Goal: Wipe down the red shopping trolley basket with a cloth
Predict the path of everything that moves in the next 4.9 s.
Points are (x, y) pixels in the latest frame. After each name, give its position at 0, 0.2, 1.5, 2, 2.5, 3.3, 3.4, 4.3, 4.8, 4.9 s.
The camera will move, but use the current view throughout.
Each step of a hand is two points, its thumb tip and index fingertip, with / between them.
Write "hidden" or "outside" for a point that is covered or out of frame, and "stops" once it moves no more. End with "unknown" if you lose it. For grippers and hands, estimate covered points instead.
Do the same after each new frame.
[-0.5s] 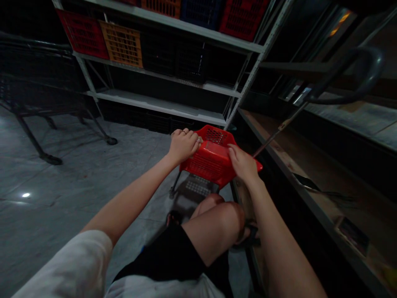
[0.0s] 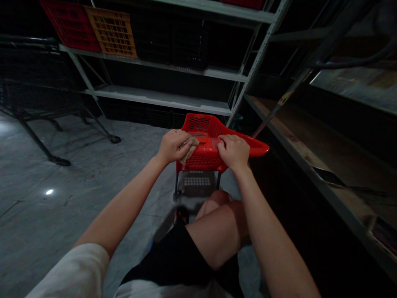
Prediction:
red shopping trolley: (207, 151) (203, 146) (170, 140) (186, 141) (205, 136) (195, 143) (196, 145) (188, 138) (199, 138) (200, 139)
beige cloth: (189, 149) (177, 140) (181, 138) (201, 149) (201, 146) (202, 138) (199, 138) (205, 150) (207, 154) (207, 154)
left hand: (192, 142)/(191, 144) (183, 130)/(180, 140) (177, 132)/(179, 139) (214, 140)/(212, 144) unknown
right hand: (222, 142)/(219, 140) (224, 140)/(218, 137) (206, 135)/(205, 147) (216, 149)/(215, 159) (218, 153)/(220, 162) (221, 146)/(220, 155) (221, 146)/(221, 155) (202, 142)/(202, 150) (238, 145)/(236, 151) (245, 144)/(243, 150)

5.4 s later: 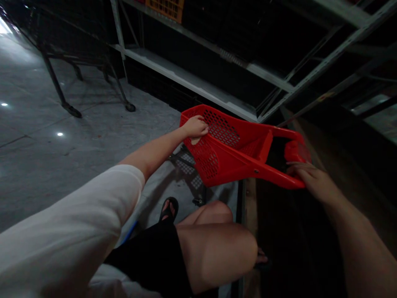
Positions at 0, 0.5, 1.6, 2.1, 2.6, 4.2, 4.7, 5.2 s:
red shopping trolley: (230, 149) hidden (209, 149) (196, 145) (190, 146) (184, 157) (187, 154) (190, 153)
beige cloth: (196, 138) (181, 144) (180, 179) (172, 191) (161, 208) (144, 215) (130, 192) (136, 171)
left hand: (206, 129)/(204, 131) (184, 132)/(184, 133) (196, 174)/(189, 179) unknown

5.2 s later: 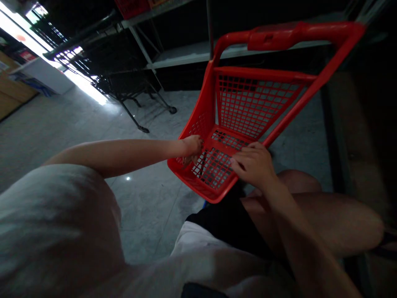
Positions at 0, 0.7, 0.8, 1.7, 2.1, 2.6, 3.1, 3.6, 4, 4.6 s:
red shopping trolley: (233, 124) (235, 129) (234, 128) (238, 102) (238, 102) (242, 103) (251, 98) (272, 99) (297, 92) (311, 89)
beige cloth: (192, 156) (192, 153) (195, 140) (216, 137) (219, 131) (223, 136) (232, 133) (242, 131) (273, 119) (267, 115)
left hand: (197, 148)/(197, 150) (194, 156)/(190, 154) (197, 141)/(194, 142) (208, 132)/(214, 130) (211, 127)/(212, 127) (221, 140)/(222, 142) unknown
right hand: (232, 158)/(235, 166) (230, 159)/(233, 167) (228, 156)/(230, 164) (239, 118)/(246, 119) (244, 111)/(247, 113) (252, 123)/(259, 124) (255, 126)/(260, 129) (289, 125)/(295, 129) (314, 123)/(319, 130) (313, 124)/(312, 128)

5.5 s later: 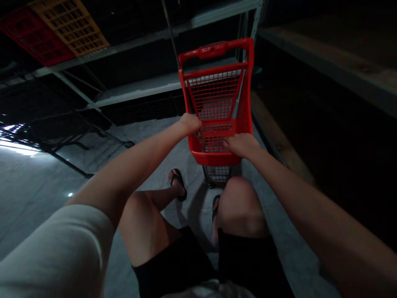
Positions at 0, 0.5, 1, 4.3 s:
red shopping trolley: (218, 116) (220, 121) (221, 149) (220, 150)
beige cloth: (199, 133) (198, 150) (198, 170) (197, 193)
left hand: (196, 131)/(196, 131) (206, 163)/(207, 164) (198, 162)/(200, 160) (172, 121)/(165, 105)
right hand: (224, 141)/(226, 142) (226, 152)/(229, 154) (238, 203)/(243, 208) (190, 182)/(185, 187)

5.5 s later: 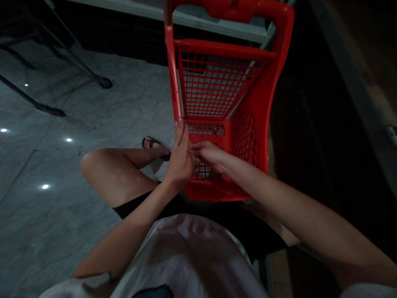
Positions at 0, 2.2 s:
red shopping trolley: (223, 120) (216, 127)
beige cloth: (195, 159) (238, 105)
left hand: (190, 149)/(189, 121) (210, 115)/(205, 118)
right hand: (187, 149)/(179, 149) (238, 108)/(240, 109)

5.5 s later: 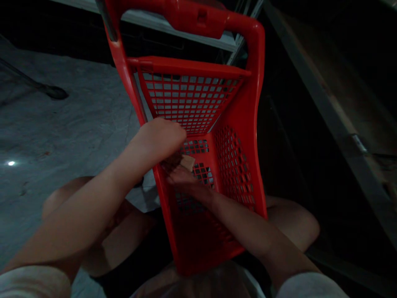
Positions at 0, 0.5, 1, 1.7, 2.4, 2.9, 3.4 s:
beige cloth: (184, 162) (195, 149) (205, 138) (191, 124) (203, 113) (219, 87) (196, 128)

